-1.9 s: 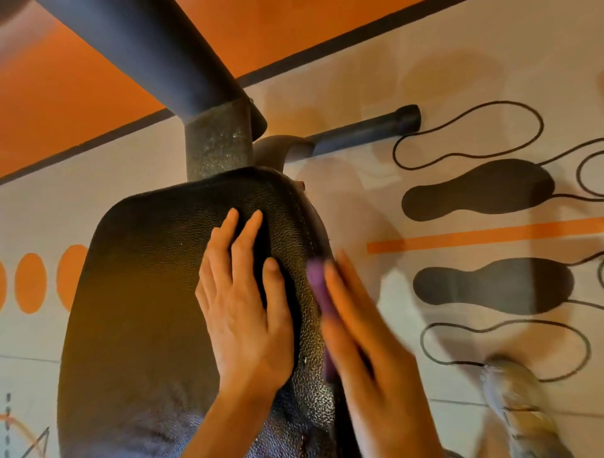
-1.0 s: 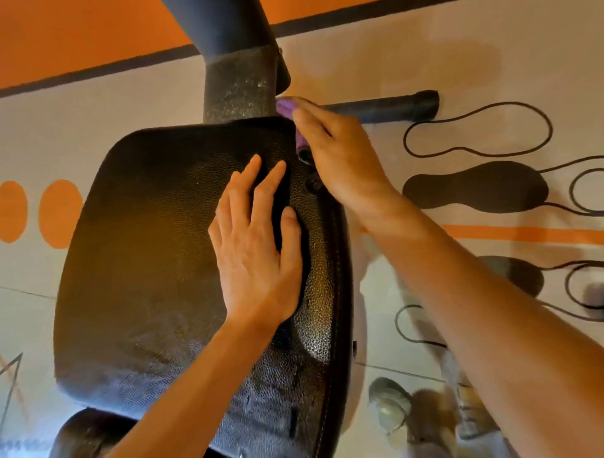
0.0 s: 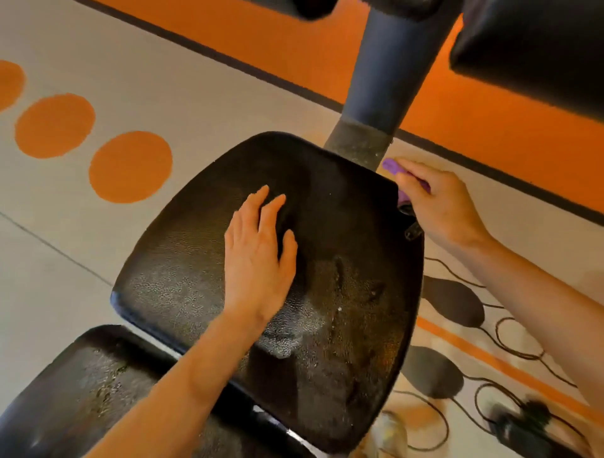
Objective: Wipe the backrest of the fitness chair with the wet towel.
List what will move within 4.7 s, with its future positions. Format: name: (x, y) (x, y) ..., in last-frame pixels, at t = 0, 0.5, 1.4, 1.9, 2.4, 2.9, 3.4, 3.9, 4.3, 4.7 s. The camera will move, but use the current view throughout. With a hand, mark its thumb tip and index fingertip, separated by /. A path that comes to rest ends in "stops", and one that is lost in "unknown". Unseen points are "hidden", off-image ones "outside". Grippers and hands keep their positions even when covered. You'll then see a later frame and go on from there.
purple towel: (398, 179) (299, 147) (251, 136) (208, 166) (208, 162) (217, 148) (182, 168) (156, 212) (141, 228) (130, 240)
left hand: (288, 232)/(279, 197) (211, 233)/(195, 202) (192, 225)/(174, 205) (191, 220)/(177, 205) (194, 221)/(176, 202) (195, 224)/(176, 203) (145, 232)/(125, 213) (119, 255)/(141, 255) (115, 257)/(138, 257) (116, 260)/(139, 258)
right hand: (399, 172)/(391, 156) (296, 136)/(291, 122) (245, 127)/(237, 138) (198, 157)/(198, 170) (197, 147)/(206, 166) (209, 135)/(211, 156) (173, 165)/(176, 182) (141, 207)/(142, 217) (132, 223)/(126, 226) (129, 232)/(118, 235)

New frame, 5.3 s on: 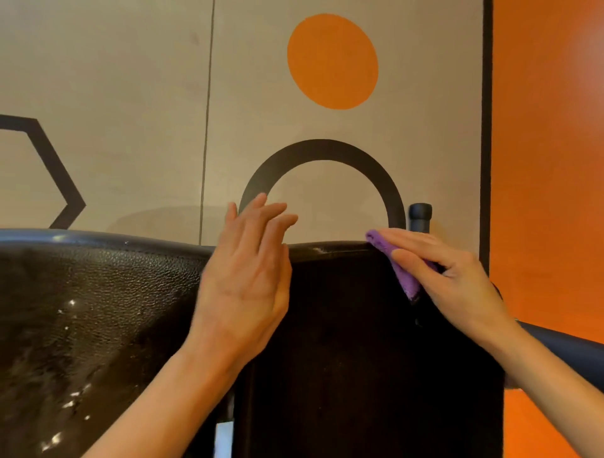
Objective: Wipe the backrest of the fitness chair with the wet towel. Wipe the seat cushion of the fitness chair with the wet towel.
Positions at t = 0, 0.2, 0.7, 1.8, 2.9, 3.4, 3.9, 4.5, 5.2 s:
purple towel: (398, 264) (270, 256) (226, 274) (303, 292) outside outside outside outside outside
left hand: (281, 246)/(289, 219) (219, 254)/(216, 225) (210, 258)/(208, 239) (203, 355)/(216, 292) outside outside/(246, 457) outside outside/(134, 452) outside/(103, 394)
right hand: (397, 252)/(381, 227) (279, 258)/(263, 236) (224, 266)/(220, 264) (280, 318)/(288, 280) outside outside outside outside outside

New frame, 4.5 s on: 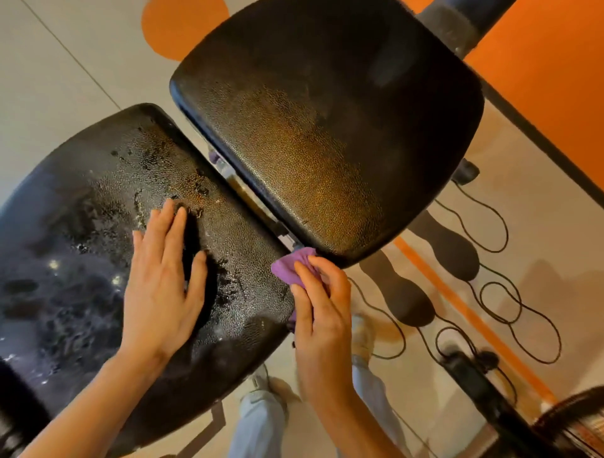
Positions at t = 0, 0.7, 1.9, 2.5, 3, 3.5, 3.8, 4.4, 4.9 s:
purple towel: (294, 270) (304, 273) (241, 217) (223, 205) (182, 170) (101, 161) (93, 161) (119, 135) (148, 151)
left hand: (201, 249)/(182, 205) (171, 238)/(146, 199) (134, 224)/(108, 183) (135, 226)/(109, 184) (134, 224)/(108, 184) (70, 237)/(32, 206) (74, 237)/(34, 206) stops
right hand: (302, 286)/(298, 259) (300, 282)/(300, 260) (240, 222)/(243, 198) (223, 213)/(227, 186) (188, 186)/(184, 156) (74, 186)/(52, 148) (73, 175)/(66, 139) (117, 139)/(116, 104) (134, 151)/(147, 117)

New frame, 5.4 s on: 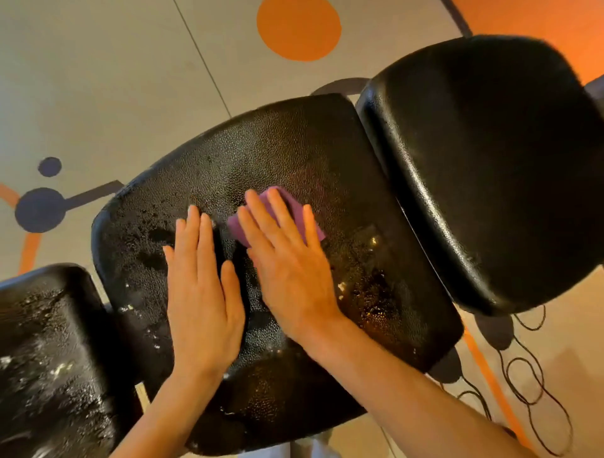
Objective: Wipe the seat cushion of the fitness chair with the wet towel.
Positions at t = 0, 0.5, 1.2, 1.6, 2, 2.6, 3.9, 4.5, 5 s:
purple towel: (274, 219) (284, 235) (304, 278) (295, 301) (294, 310) (398, 269) (362, 341) (308, 354) (344, 335)
left hand: (224, 259)/(202, 214) (230, 272)/(205, 229) (228, 271)/(204, 229) (228, 272)/(201, 229) (230, 273)/(203, 230) (258, 315)/(249, 261) (256, 318)/(250, 264) (237, 316)/(230, 261) (166, 311)/(148, 257)
right hand: (255, 243)/(247, 200) (288, 258)/(275, 216) (286, 308)/(302, 256) (278, 329)/(304, 278) (274, 332)/(311, 288) (392, 278)/(428, 255) (344, 359)/(382, 335) (311, 373)/(336, 334) (339, 354)/(369, 319)

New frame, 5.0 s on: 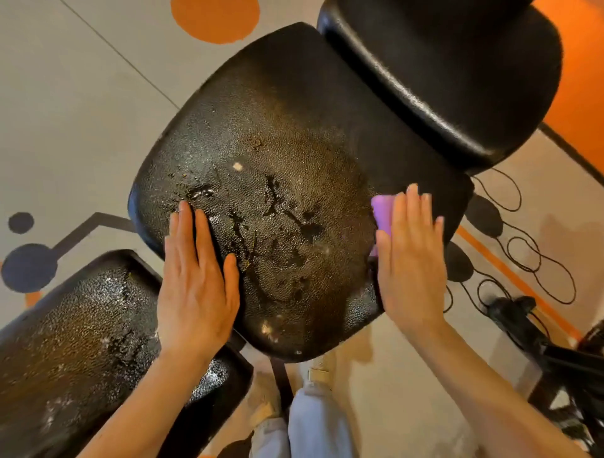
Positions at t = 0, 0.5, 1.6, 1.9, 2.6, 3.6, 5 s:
purple towel: (384, 217) (361, 189) (276, 157) (213, 189) (204, 120) (159, 163) (170, 236)
left hand: (228, 252)/(192, 215) (230, 253)/(195, 213) (221, 257)/(192, 215) (201, 253)/(168, 211) (188, 256)/(154, 215) (189, 254)/(152, 212) (159, 313)/(115, 274)
right hand: (387, 231)/(399, 197) (353, 199)/(377, 166) (286, 171)/(283, 128) (223, 211)/(208, 174) (204, 138)/(204, 90) (166, 188)/(140, 150) (183, 264)/(150, 242)

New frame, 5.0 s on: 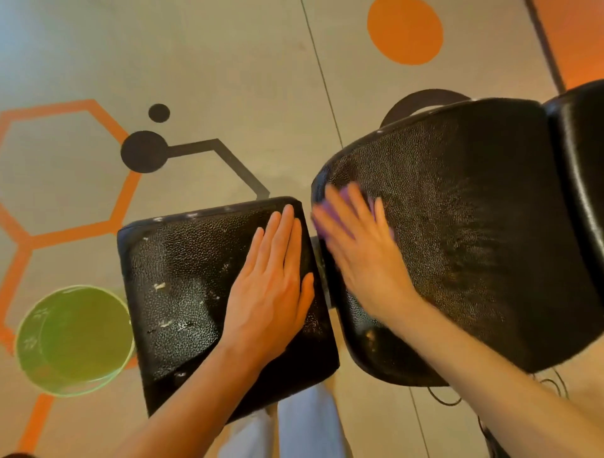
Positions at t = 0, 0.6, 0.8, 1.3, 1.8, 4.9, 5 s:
purple towel: (340, 212) (366, 313) (332, 186) (361, 234) (375, 256) (468, 390) hidden
left hand: (307, 270)/(291, 219) (307, 269)/(290, 218) (309, 268)/(290, 218) (309, 270)/(292, 217) (330, 326)/(339, 277) (412, 371)/(454, 350) unknown
right hand: (335, 241)/(321, 207) (356, 346)/(334, 307) (322, 205)/(314, 169) (347, 251)/(348, 213) (362, 273)/(365, 236) (492, 422)/(489, 383) unknown

